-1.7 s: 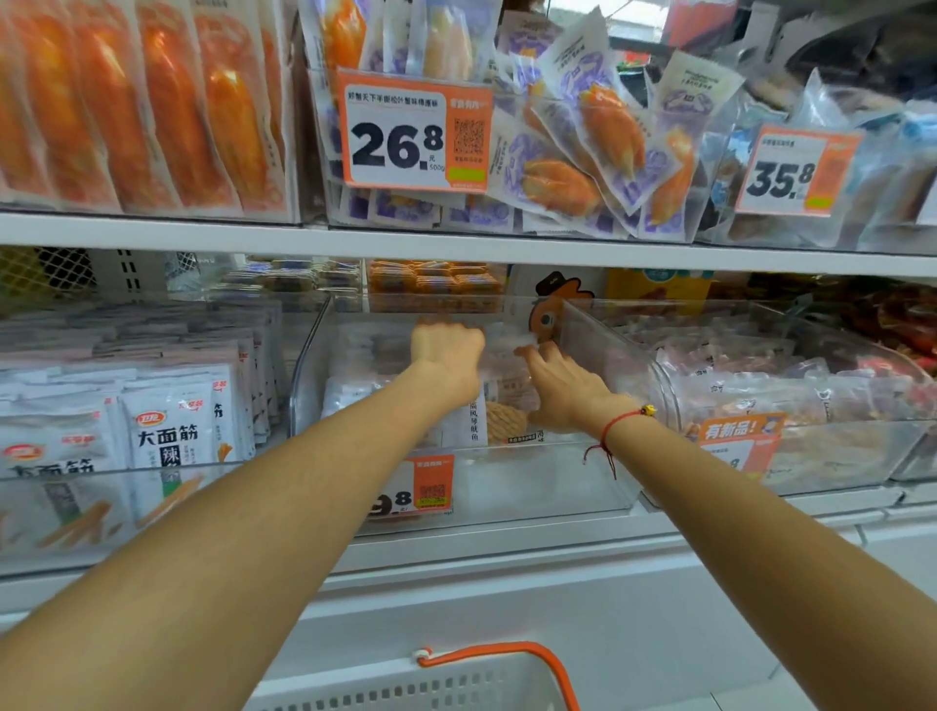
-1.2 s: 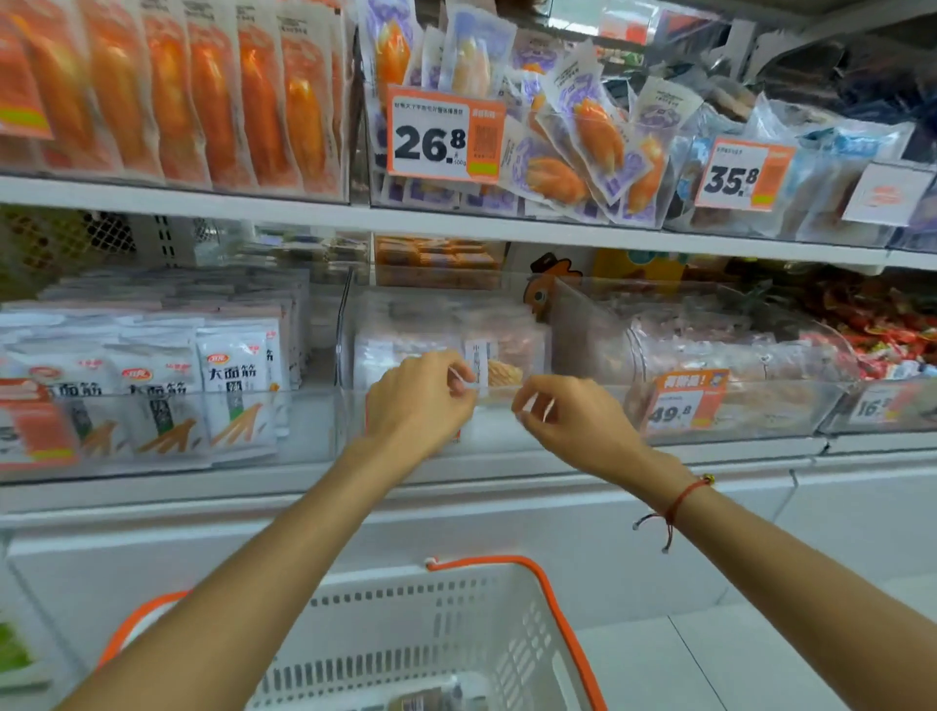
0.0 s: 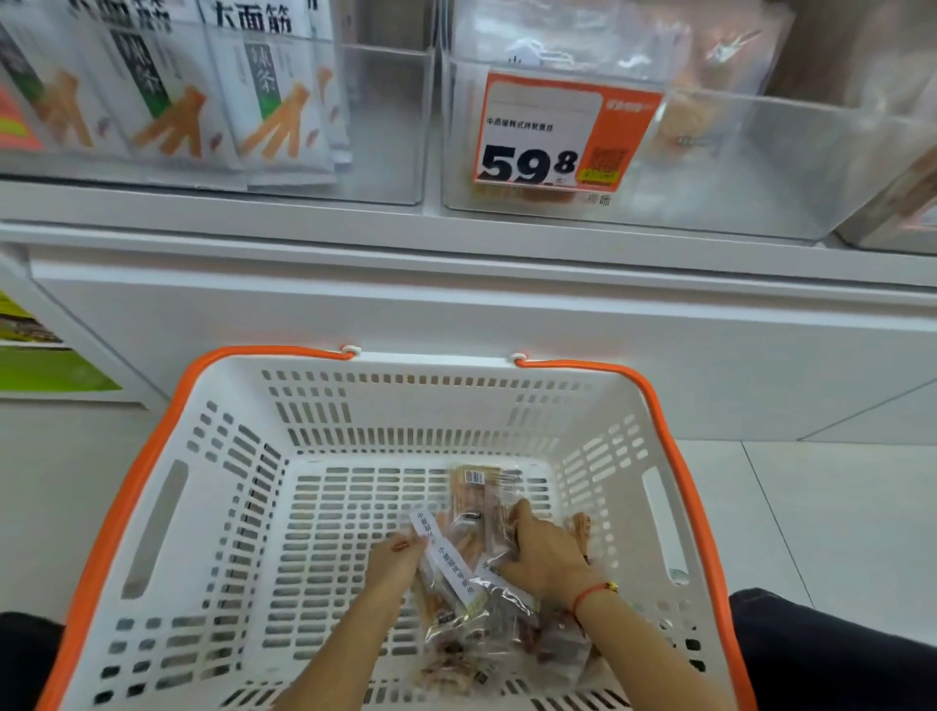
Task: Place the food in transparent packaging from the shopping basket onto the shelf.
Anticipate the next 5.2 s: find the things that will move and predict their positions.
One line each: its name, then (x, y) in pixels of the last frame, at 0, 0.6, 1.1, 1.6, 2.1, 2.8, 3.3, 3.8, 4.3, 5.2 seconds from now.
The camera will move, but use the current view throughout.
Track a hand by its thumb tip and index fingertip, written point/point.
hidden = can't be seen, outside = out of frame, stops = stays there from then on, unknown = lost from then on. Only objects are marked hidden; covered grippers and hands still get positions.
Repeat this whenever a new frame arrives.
clear packet of orange strips: (444, 564) (393, 488) (438, 527) (444, 537) (391, 488) (392, 467) (379, 472) hidden hidden hidden
clear packet of orange strips: (490, 535) (499, 484) (464, 548) (457, 548) (399, 482) (398, 463) hidden hidden hidden hidden
clear packet of orange strips: hidden hidden hidden hidden (502, 572) (481, 432) (432, 447) (440, 415) (555, 268) (673, 115)
left hand: (428, 540)/(420, 545) (366, 502)/(364, 470) (419, 469)/(429, 484) (452, 535)/(440, 482) (386, 504)/(390, 492) (384, 469)/(340, 461) (408, 475)/(401, 457) (419, 413)/(385, 399) (558, 282)/(537, 202) (684, 79)/(653, 24)
right hand: (501, 554)/(516, 511) (512, 495)/(498, 483) (458, 534)/(457, 492) (437, 519)/(437, 462) (489, 609)/(488, 531) (475, 406)/(482, 430) (433, 448)/(446, 392) (458, 432)/(468, 409) (643, 276)/(612, 230) (746, 108)/(853, 9)

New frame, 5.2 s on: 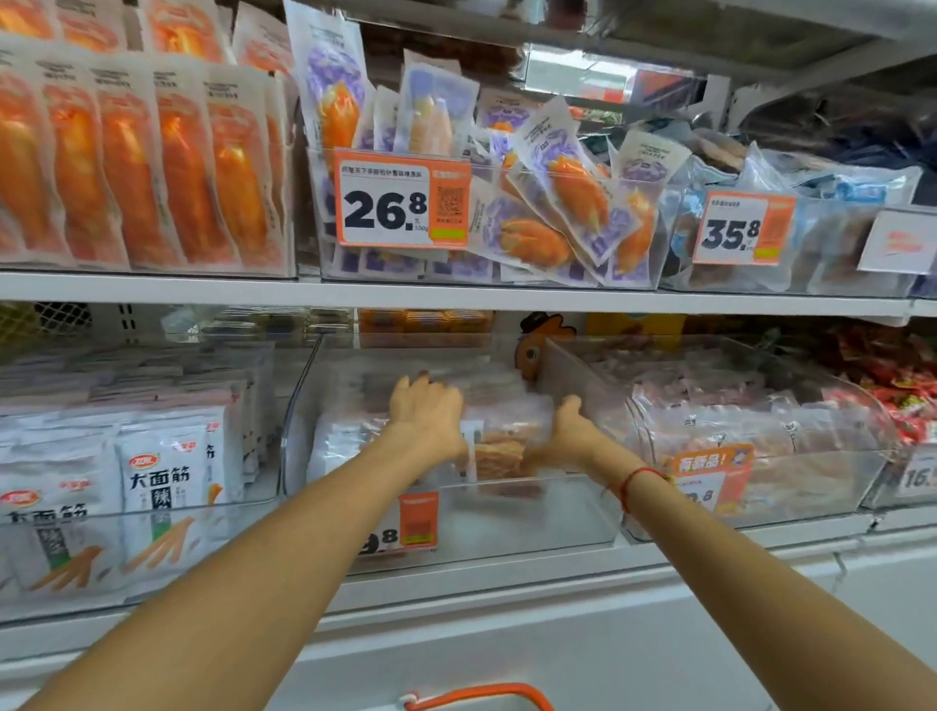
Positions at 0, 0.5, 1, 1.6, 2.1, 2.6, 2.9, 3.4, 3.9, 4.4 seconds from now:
clear packet of orange strips: (501, 444) (498, 449) (496, 451) (503, 452) (510, 463) stops
left hand: (474, 452)/(448, 421) (478, 455)/(461, 398) (466, 440)/(458, 401) (478, 422)/(472, 392) outside outside outside outside outside outside
right hand: (522, 460)/(567, 395) (524, 443)/(525, 398) (514, 458)/(502, 413) (525, 433)/(521, 404) outside outside outside outside outside outside

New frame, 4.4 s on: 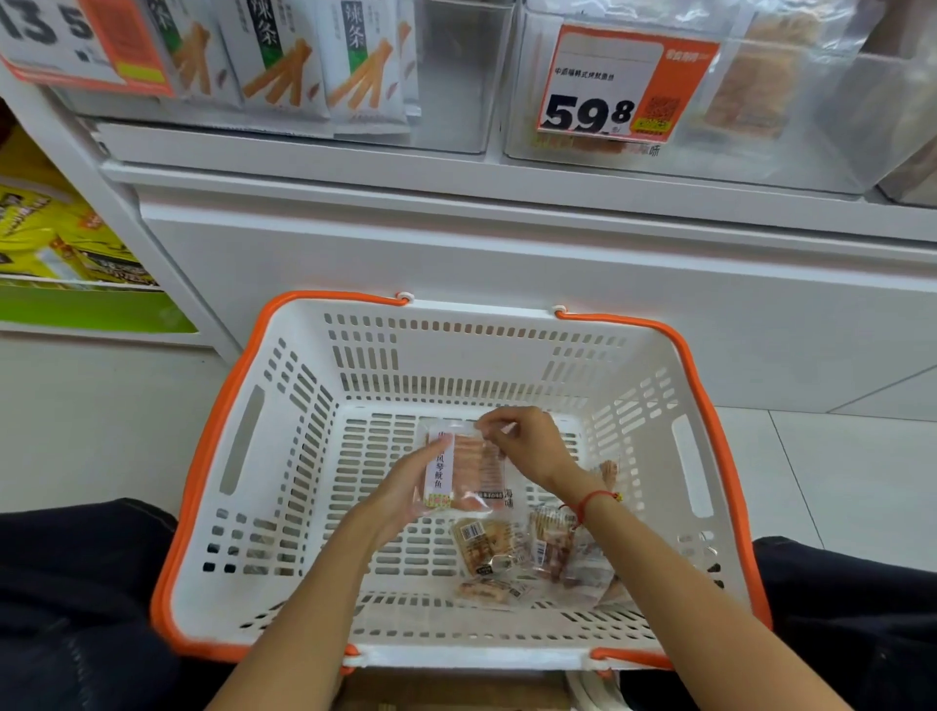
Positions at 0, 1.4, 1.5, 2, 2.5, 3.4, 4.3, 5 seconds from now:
clear packet of orange strips: (454, 469) (418, 471) (422, 485) (401, 458) (476, 390) hidden hidden hidden
clear packet of orange strips: (468, 469) (426, 473) (428, 487) (407, 462) (483, 394) hidden hidden hidden
clear packet of orange strips: (483, 545) (504, 446) (506, 449) (494, 428) (535, 408) (789, 23) (755, 85) (757, 98)
left hand: (451, 438)/(471, 456) (413, 452)/(395, 443) (415, 464)/(395, 451) (384, 450)/(380, 438) (468, 370)/(469, 359) outside (745, 39)/outside outside
right hand: (485, 428)/(476, 427) (530, 462)/(513, 466) (537, 459)/(525, 467) (520, 440)/(514, 434) (541, 372)/(530, 364) outside (815, 79)/(857, 39) (840, 37)/outside

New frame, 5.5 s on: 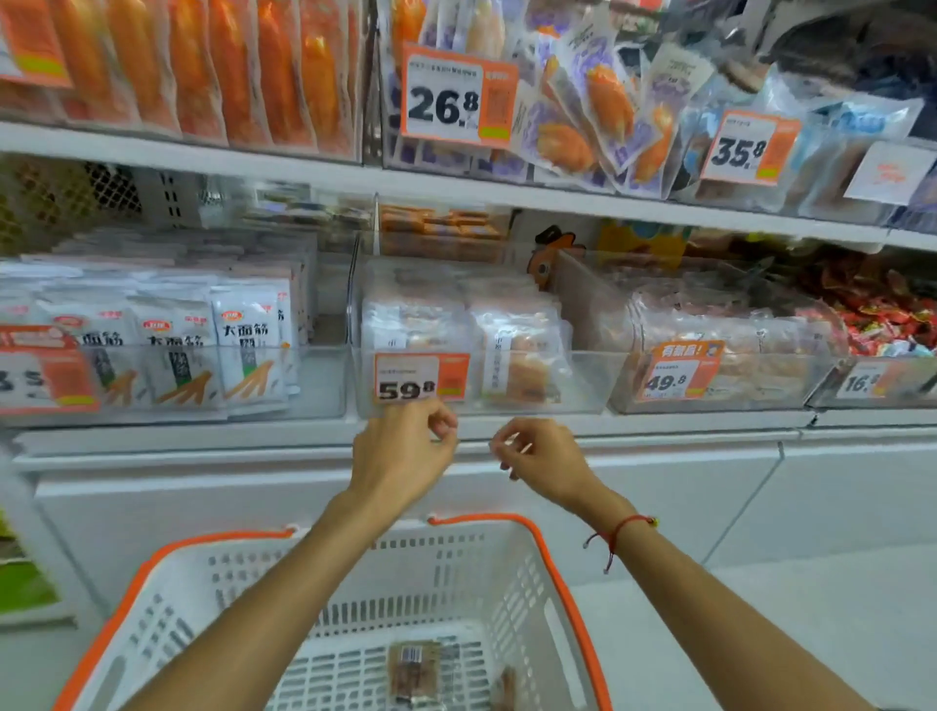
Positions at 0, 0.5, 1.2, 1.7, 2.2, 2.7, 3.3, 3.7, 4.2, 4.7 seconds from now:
clear packet of orange strips: outside outside outside (337, 667) (354, 626) (320, 630) (353, 618) (337, 620) (333, 609) (356, 632)
clear packet of orange strips: outside outside outside (426, 657) (372, 576) (344, 618) (369, 611) (347, 614) (342, 604) (366, 630)
clear packet of orange strips: outside outside outside outside outside outside outside outside (427, 678) (355, 580)
left hand: (448, 424)/(456, 420) (395, 681)/(407, 687) outside (319, 652)/(322, 661) (319, 589)/(349, 600) (315, 606)/(340, 599) (352, 596)/(347, 587) (327, 599)/(306, 602) (318, 602)/(326, 601) (347, 610)/(329, 588)
right hand: (493, 442)/(493, 451) outside/(469, 685) outside (445, 653)/(437, 630) (386, 586)/(398, 577) (426, 632)/(348, 633) (403, 616)/(400, 623) (485, 671)/(472, 651) (480, 675)/(456, 686) (433, 560)/(408, 540)

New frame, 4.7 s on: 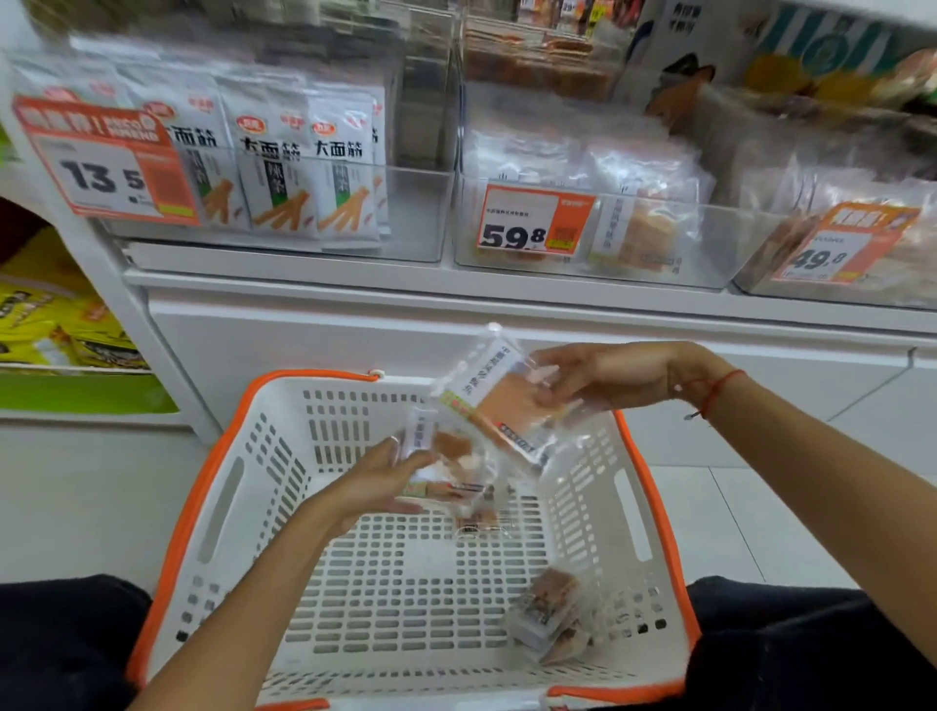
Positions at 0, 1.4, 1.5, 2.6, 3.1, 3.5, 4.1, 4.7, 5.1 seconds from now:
clear packet of orange strips: (505, 402) (585, 293) (626, 245) (695, 162) (682, 187) (668, 212) (646, 235) (647, 230) (634, 241)
left hand: (439, 446)/(416, 427) (555, 287)/(570, 277) (592, 243)/(611, 236) (663, 189)/(630, 137) (676, 154)/(668, 105) (671, 184)/(664, 169) (645, 206)/(632, 189) (636, 192)/(633, 196) (625, 201)/(626, 203)
right hand: (538, 409)/(509, 390) (591, 260)/(568, 302) (636, 239)/(602, 263) (701, 202)/(724, 199) (719, 167)/(690, 133) (699, 192)/(681, 190) (680, 210)/(656, 200) (681, 195)/(665, 209) (658, 207)/(647, 203)

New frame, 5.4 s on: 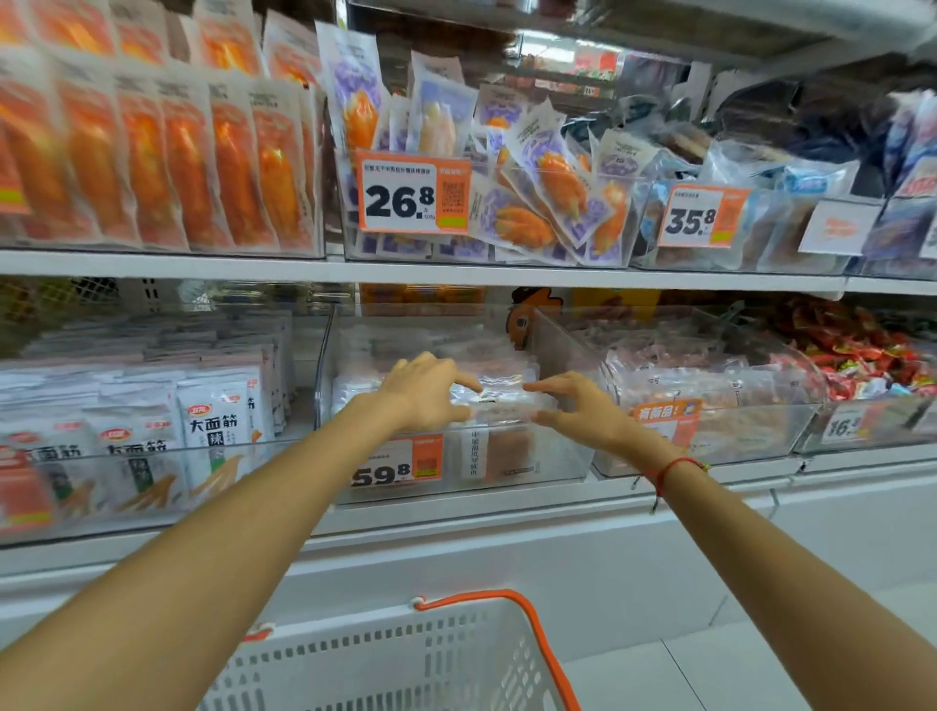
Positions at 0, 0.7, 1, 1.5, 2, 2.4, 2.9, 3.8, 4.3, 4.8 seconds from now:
clear packet of brown slices: hidden outside outside outside outside (362, 615) (381, 383) (362, 344) (377, 347) (381, 387)
left hand: (477, 408)/(482, 386) (420, 634)/(430, 630) outside outside outside/(359, 710) (339, 584)/(353, 579) (366, 396)/(346, 355) (365, 368)/(360, 332) (359, 373)/(364, 340) (359, 392)/(349, 377)
right hand: (528, 414)/(520, 387) (484, 659)/(469, 662) outside outside (408, 677)/(413, 696) (424, 586)/(408, 555) (429, 380)/(430, 355) (419, 352)/(405, 320) (420, 414)/(419, 408) (443, 405)/(426, 405)

